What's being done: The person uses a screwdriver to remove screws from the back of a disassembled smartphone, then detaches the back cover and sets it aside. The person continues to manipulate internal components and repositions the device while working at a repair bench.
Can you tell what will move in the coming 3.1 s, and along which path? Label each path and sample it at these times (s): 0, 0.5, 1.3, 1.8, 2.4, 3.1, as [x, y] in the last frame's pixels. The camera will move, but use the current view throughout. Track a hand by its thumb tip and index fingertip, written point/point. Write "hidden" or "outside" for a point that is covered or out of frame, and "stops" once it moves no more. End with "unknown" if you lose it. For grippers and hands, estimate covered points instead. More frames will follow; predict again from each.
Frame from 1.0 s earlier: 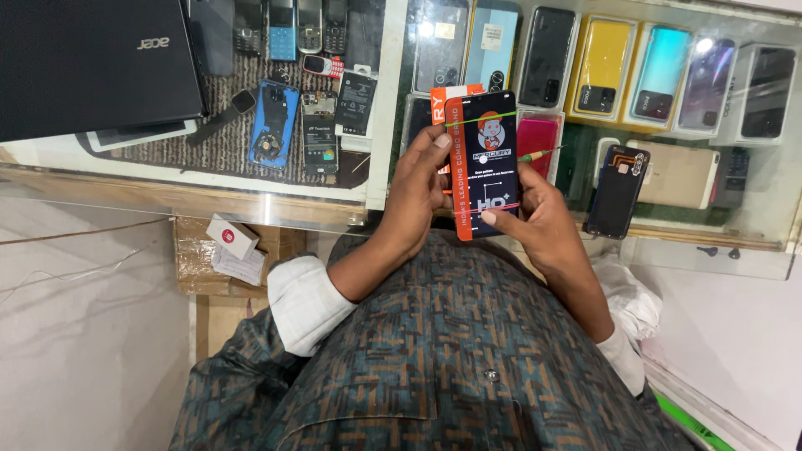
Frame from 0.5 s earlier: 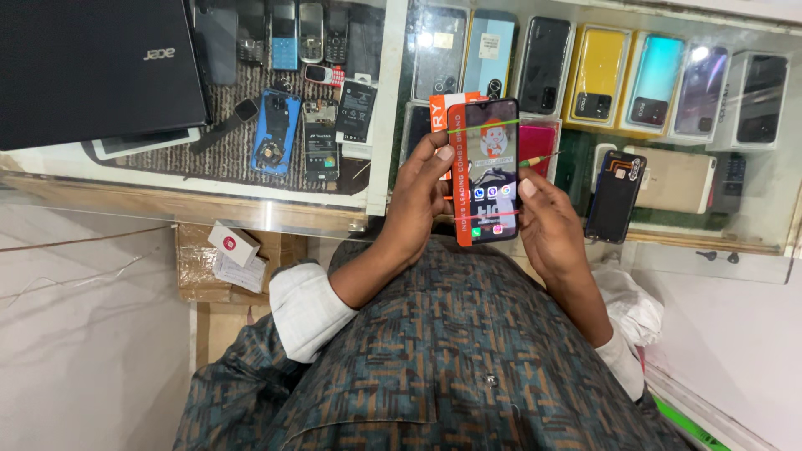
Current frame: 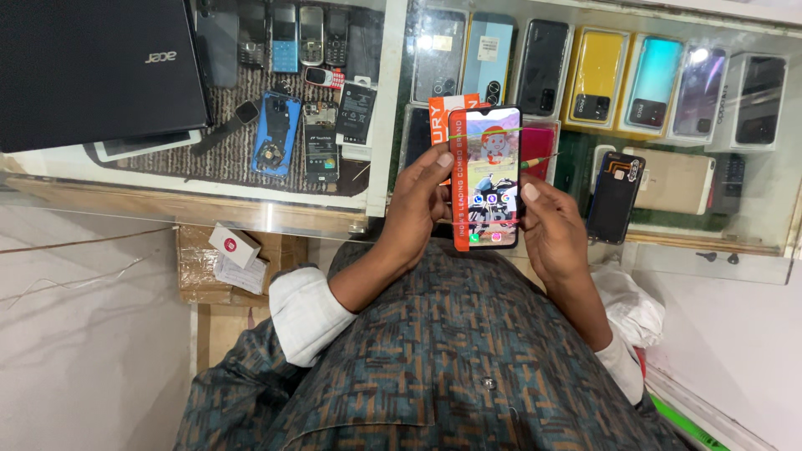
smartphone with orange-edged screen protector and rubber bands: [487, 178] [484, 175] [488, 171] [481, 177] [478, 204] [481, 210]
left hand: [447, 157]/[470, 144] [466, 173]/[470, 146] [453, 161]/[470, 140] [487, 195]/[470, 139] [496, 239]/[484, 152] [498, 247]/[486, 155]
right hand: [531, 189]/[512, 177] [528, 188]/[514, 176] [480, 200]/[502, 159] [526, 194]/[515, 177] [507, 219]/[507, 209] [509, 224]/[509, 221]

